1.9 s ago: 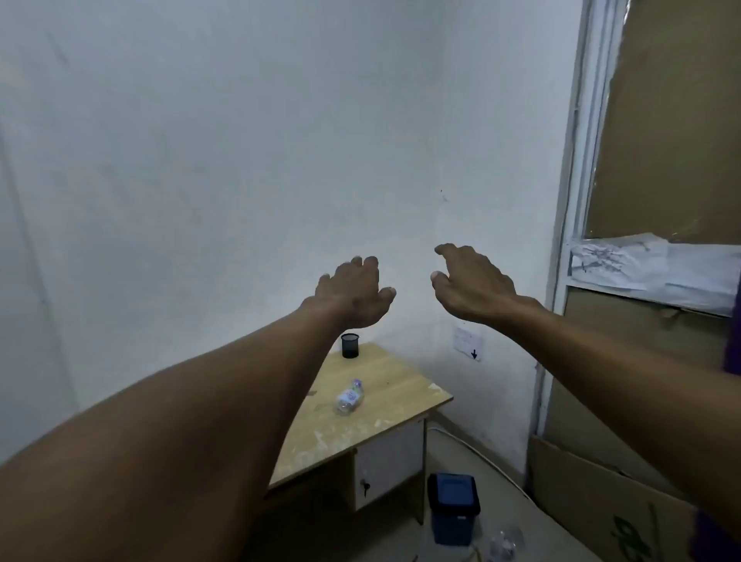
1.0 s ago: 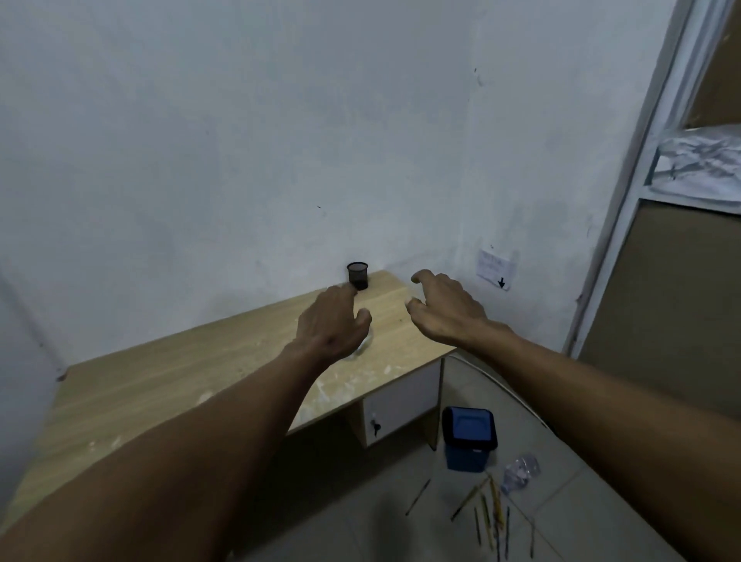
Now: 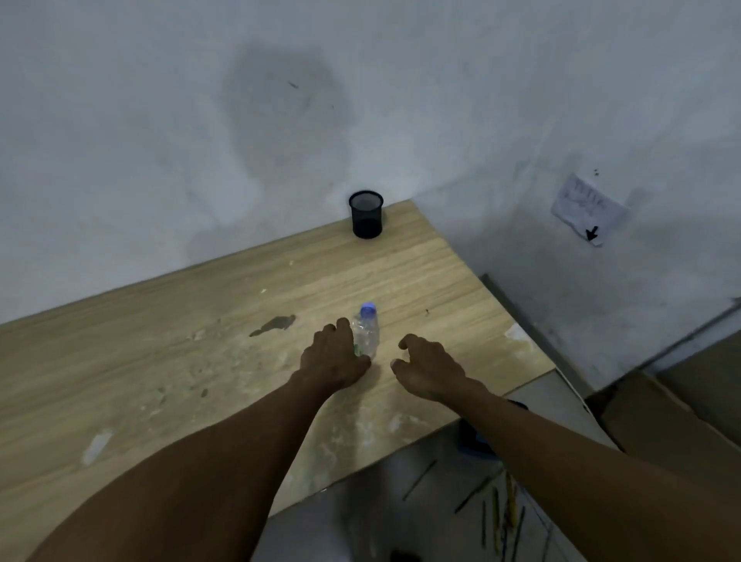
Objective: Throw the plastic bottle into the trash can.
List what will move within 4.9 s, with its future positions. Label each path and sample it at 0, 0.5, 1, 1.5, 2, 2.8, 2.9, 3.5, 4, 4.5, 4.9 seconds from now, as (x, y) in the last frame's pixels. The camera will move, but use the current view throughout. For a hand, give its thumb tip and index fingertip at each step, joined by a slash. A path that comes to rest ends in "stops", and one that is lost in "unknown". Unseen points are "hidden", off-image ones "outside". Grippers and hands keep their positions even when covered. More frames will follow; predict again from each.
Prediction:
clear plastic bottle with green-white label: (365, 334) (361, 342) (413, 337) (533, 413) (597, 453) (550, 449) (538, 442) (503, 427) (491, 422) hidden hidden
blue trash can swing lid: (499, 424) (499, 424) (499, 424) (499, 424) (499, 424) (499, 424) (499, 424) (501, 403) stops
left hand: (367, 358)/(346, 330) (372, 363)/(343, 337) (430, 370)/(407, 332) (549, 491)/(543, 416) (614, 499)/(581, 403) (533, 458)/(523, 434) (523, 454)/(514, 431) (483, 430)/(481, 409) (489, 423)/(481, 408) stops
right hand: (391, 359)/(402, 345) (400, 352)/(404, 347) (438, 311)/(450, 326) (591, 405)/(575, 407) (667, 454)/(666, 446) (576, 454)/(582, 448) (562, 451)/(567, 443) (518, 455)/(522, 434) (504, 446)/(507, 433) (499, 443)/(499, 443) (528, 462)/(528, 463)

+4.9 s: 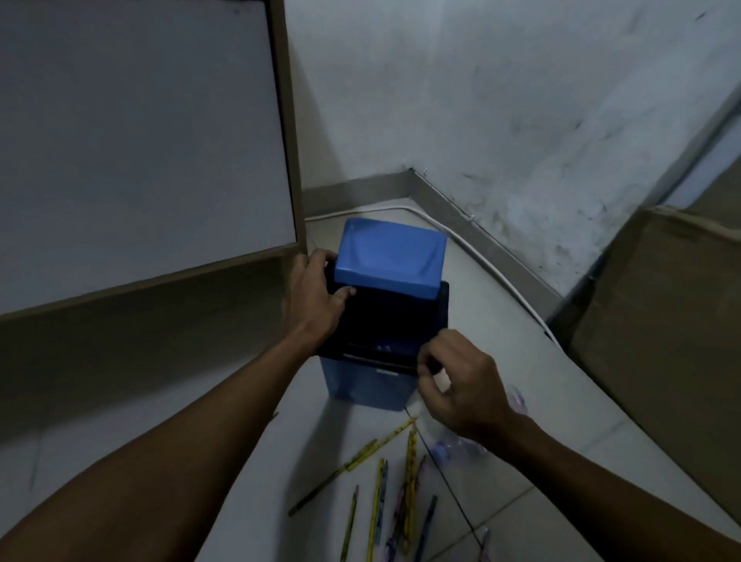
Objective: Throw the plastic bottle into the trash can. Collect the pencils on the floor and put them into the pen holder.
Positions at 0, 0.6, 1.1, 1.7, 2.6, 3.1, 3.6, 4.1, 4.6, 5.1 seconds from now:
crushed plastic bottle with red-white label: (477, 438) (490, 413) (460, 420) (441, 320) (365, 341) hidden hidden hidden hidden hidden
blue trash can swing lid: (391, 258) (390, 258) (391, 259) (383, 256) (390, 258) (374, 311) (378, 311) stops
left hand: (353, 287)/(338, 259) (354, 289)/(336, 260) (354, 290)/(334, 261) (353, 296)/(337, 267) (348, 292)/(333, 267) (352, 286)/(336, 249) (356, 290)/(343, 255) (263, 368)/(262, 368) (250, 444)/(246, 433) (324, 444)/(317, 437)
right hand: (427, 363)/(426, 365) (474, 447)/(450, 403) (462, 436)/(425, 396) (471, 344)/(475, 272) (387, 334)/(368, 318) (402, 327)/(404, 299) (399, 327)/(420, 266) (388, 420)/(397, 417) (376, 467)/(378, 469) (394, 462)/(393, 465)

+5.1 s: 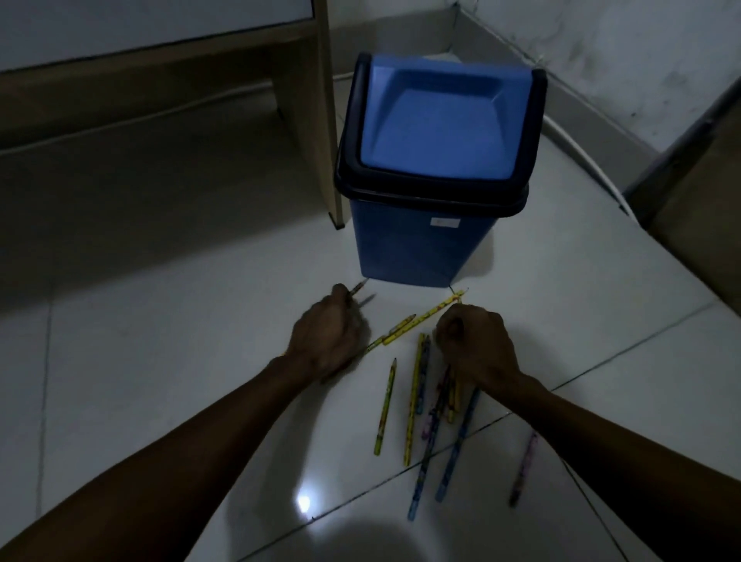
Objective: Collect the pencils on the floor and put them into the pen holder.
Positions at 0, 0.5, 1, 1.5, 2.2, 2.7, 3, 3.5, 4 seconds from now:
bunch of colorful pencils: (431, 400) (431, 400) (431, 400) (431, 400) (431, 400) (431, 400) (431, 400) (465, 371) (479, 389)
left hand: (358, 312)/(349, 305) (376, 335)/(368, 331) (356, 312)/(369, 308) (370, 316)/(370, 325) (391, 337)/(386, 356) (371, 337)/(385, 346) (386, 334)/(389, 342) (465, 336)/(480, 328) (481, 383)/(497, 388)
right hand: (440, 333)/(439, 334) (471, 308)/(473, 315) (448, 286)/(472, 292) (476, 284)/(474, 290) (488, 302)/(498, 312) (444, 310)/(467, 312) (458, 310)/(477, 313) (487, 329)/(477, 328) (495, 332)/(481, 343)

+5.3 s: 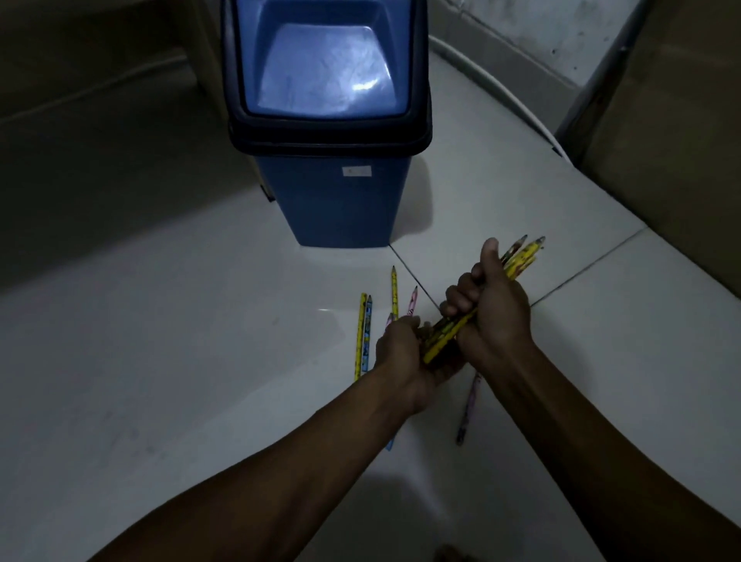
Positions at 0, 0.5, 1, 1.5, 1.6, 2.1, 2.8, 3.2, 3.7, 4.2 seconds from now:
bunch of colorful pencils: (483, 301) (501, 315) (500, 337) (499, 338) (501, 340) (497, 339) (554, 379) (538, 383) (496, 366) (423, 364)
left hand: (420, 321)/(445, 322) (385, 271)/(381, 282) (414, 280)/(399, 283) (420, 295)/(401, 293) (422, 311)/(398, 293) (470, 306)/(457, 315) (494, 393)/(464, 355) (507, 379)/(487, 383) (393, 313)/(397, 322) (340, 311)/(347, 315)
right hand: (484, 239)/(473, 277) (478, 284)/(469, 311) (469, 308)/(459, 322) (475, 307)/(467, 328) (478, 309)/(472, 329) (467, 305)/(457, 328) (528, 355)/(530, 359) (501, 347)/(507, 366) (465, 333)/(473, 351) (408, 365)/(415, 365)

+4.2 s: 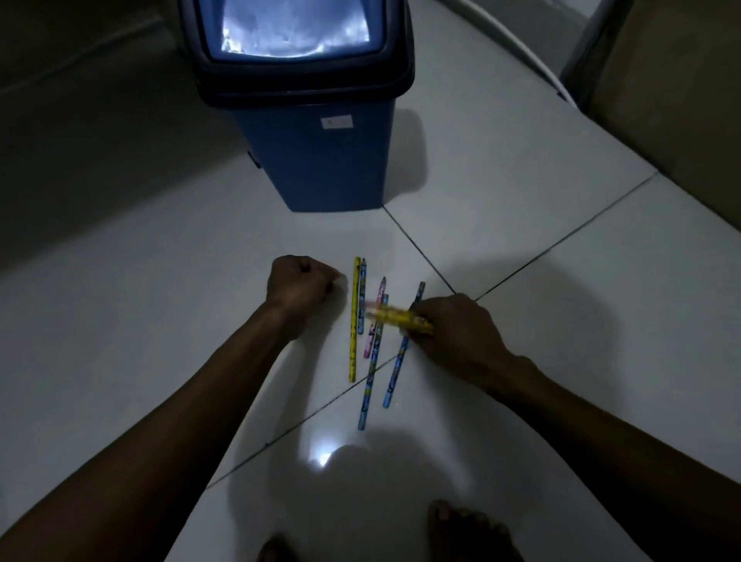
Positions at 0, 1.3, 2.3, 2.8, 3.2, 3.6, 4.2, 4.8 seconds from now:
bunch of colorful pencils: (419, 323) (460, 301) (452, 310) (445, 309) (429, 317) (417, 320) (411, 302) (432, 212)
left hand: (333, 273)/(339, 278) (390, 249)/(379, 259) (374, 278)/(350, 267) (349, 254)/(353, 269) (320, 267)/(333, 268) (349, 264)/(329, 279) (350, 271)/(352, 278) (352, 159)/(355, 194)
right hand: (402, 324)/(411, 324) (436, 279)/(442, 296) (429, 291)/(434, 309) (422, 291)/(426, 306) (408, 313)/(419, 315) (375, 308)/(411, 321) (392, 290)/(396, 305) (399, 159)/(417, 191)

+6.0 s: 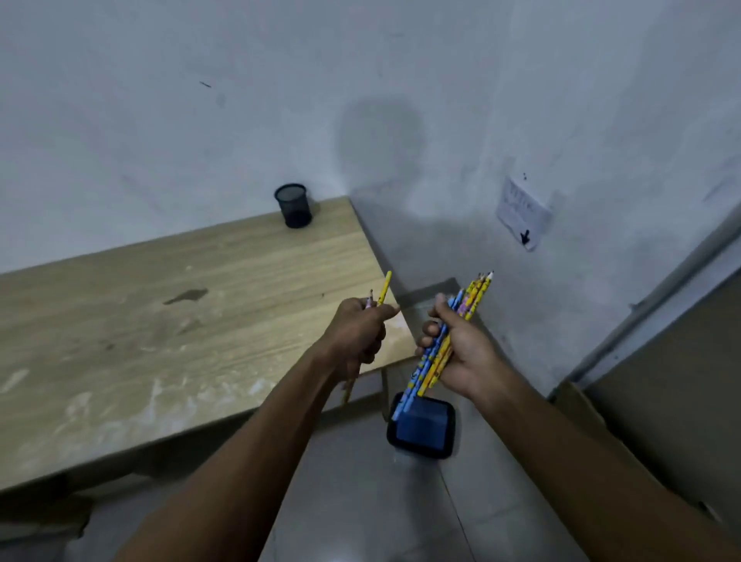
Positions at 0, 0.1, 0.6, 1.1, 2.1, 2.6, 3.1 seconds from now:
bunch of colorful pencils: (446, 338) (430, 317) (330, 210) (308, 153) (295, 164) (290, 165) (289, 175)
left hand: (395, 307)/(376, 315) (380, 290)/(360, 296) (261, 177)/(277, 199) (236, 128)/(260, 151) (274, 154)/(285, 165) (264, 149)/(283, 175) (262, 164)/(280, 167)
right hand: (433, 295)/(430, 317) (417, 273)/(413, 293) (316, 168)/(317, 191) (303, 130)/(302, 148) (282, 161)/(286, 171) (278, 162)/(285, 161) (294, 155)/(289, 158)

